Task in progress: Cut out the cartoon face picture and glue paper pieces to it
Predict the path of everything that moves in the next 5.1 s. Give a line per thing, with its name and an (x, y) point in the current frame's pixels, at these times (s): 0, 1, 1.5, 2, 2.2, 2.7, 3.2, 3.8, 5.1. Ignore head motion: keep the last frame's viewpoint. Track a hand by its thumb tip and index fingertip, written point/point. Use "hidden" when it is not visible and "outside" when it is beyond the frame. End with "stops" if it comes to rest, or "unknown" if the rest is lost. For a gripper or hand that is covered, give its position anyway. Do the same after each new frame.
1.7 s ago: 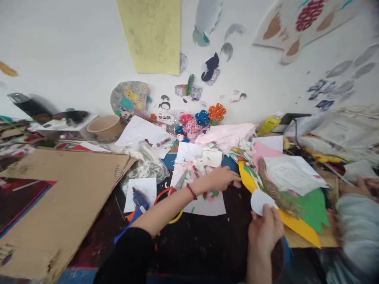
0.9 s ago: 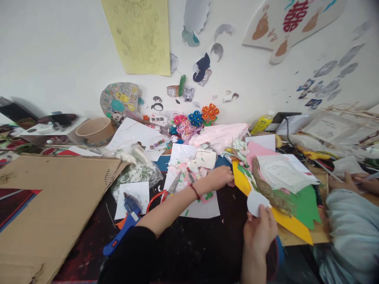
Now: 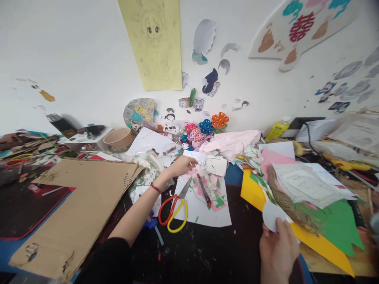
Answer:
cartoon face cutout: (275, 216) (266, 214) (226, 194) (210, 193) (196, 190) (197, 197) (194, 198) (196, 198) (193, 203)
right hand: (274, 216)/(279, 219) (269, 215)/(273, 214) (229, 197)/(229, 191) (213, 196)/(215, 189) (201, 188)/(203, 182) (199, 193)/(198, 189) (201, 195)/(198, 191) (206, 190)/(203, 197) (200, 207)/(201, 207)

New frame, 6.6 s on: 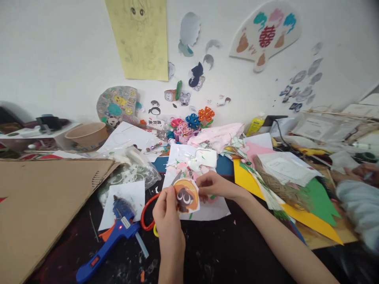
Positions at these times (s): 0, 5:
cartoon face cutout: (185, 196) (202, 208)
left hand: (175, 185)/(178, 199) (195, 183)/(196, 198)
right hand: (195, 193)/(197, 197) (266, 161)/(263, 163)

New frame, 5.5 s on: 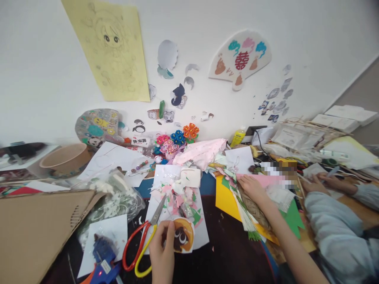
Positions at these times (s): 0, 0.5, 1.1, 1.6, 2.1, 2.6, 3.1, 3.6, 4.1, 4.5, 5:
cartoon face cutout: (182, 236) (181, 236) (183, 236) (199, 243) (202, 250) stops
red and yellow scissors: (148, 231) (148, 231) (148, 231) (148, 231) (148, 229) (147, 228) (217, 156) (221, 143) (213, 147) (207, 143) (215, 148)
pink paper sheet: (266, 181) (264, 183) (257, 181) (255, 177) (259, 183) (259, 180) (261, 173) (244, 163) stops
left hand: (174, 222)/(177, 228) (176, 221)/(177, 228) (175, 222)/(178, 227) (188, 237)/(193, 231) (142, 255)/(148, 244) (140, 248)/(142, 246) (217, 162)/(214, 154) (215, 149)/(219, 137) (208, 154)/(213, 139) (208, 150)/(207, 136) (218, 151)/(213, 141)
right hand: (243, 184)/(238, 182) (252, 189)/(244, 183) (256, 188)/(253, 177) (251, 184)/(250, 176) (243, 185)/(247, 181) (249, 184)/(248, 180) (244, 170)/(244, 165) (244, 153)/(240, 151) (239, 157)/(235, 154) (226, 178)/(224, 176) (245, 151)/(250, 147)

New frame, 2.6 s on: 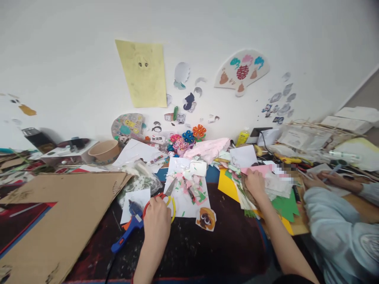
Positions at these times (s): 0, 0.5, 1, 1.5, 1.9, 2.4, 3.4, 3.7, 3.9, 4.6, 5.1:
red and yellow scissors: (165, 197) (220, 149) (225, 140) (217, 143) (212, 139) (219, 144) (243, 136) (244, 137) (245, 138) stops
white paper sheet: (243, 156) (243, 156) (243, 156) (243, 156) (243, 156) (244, 151) (250, 152) stops
pink paper sheet: (257, 170) (260, 166) (245, 160) stops
left hand: (162, 205)/(163, 205) (219, 152)/(217, 146) (219, 145)/(223, 135) (212, 147)/(216, 136) (212, 144)/(212, 133) (221, 145)/(217, 137) (243, 137)/(241, 140) unknown
right hand: (249, 175)/(249, 173) (246, 165)/(246, 161) (245, 149)/(243, 148) (238, 149)/(236, 149) (227, 166)/(226, 166) (249, 149)/(253, 145) (258, 146)/(258, 146) stops

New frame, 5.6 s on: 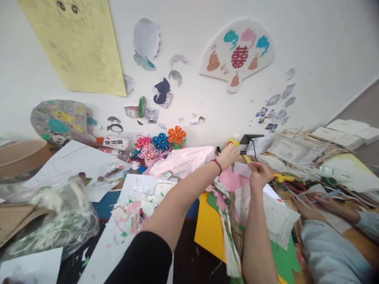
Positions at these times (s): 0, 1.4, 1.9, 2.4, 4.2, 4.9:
red and yellow scissors: (233, 152) (223, 161) (187, 152) (152, 219) (223, 172) (221, 169)
white paper sheet: (241, 170) (246, 169) (236, 168) (227, 166) (230, 163) (230, 164)
left hand: (235, 157)/(233, 161) (229, 170)/(226, 169) (191, 166)/(183, 148) (149, 231)/(143, 206) (228, 175)/(225, 168) (224, 172)/(221, 167)

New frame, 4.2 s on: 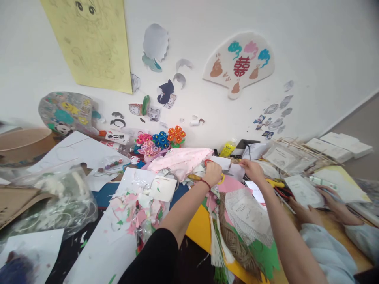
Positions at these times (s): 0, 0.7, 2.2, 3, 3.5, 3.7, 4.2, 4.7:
red and yellow scissors: (217, 173) (215, 170) (223, 178) (226, 179) (227, 181) (224, 180) (148, 205) outside
small white paper rectangle: hidden hidden hidden (238, 172) (242, 164) (249, 157) (209, 196) outside
left hand: (222, 176)/(220, 170) (219, 173)/(216, 168) (226, 180)/(221, 175) (229, 182)/(226, 176) (231, 184)/(227, 178) (229, 182)/(220, 177) (146, 211)/(138, 206) outside
right hand: (242, 165)/(240, 165) (243, 165)/(240, 165) (239, 168)/(239, 169) (237, 167)/(237, 169) (242, 159)/(243, 161) (257, 153)/(254, 155) (216, 190)/(212, 192) outside

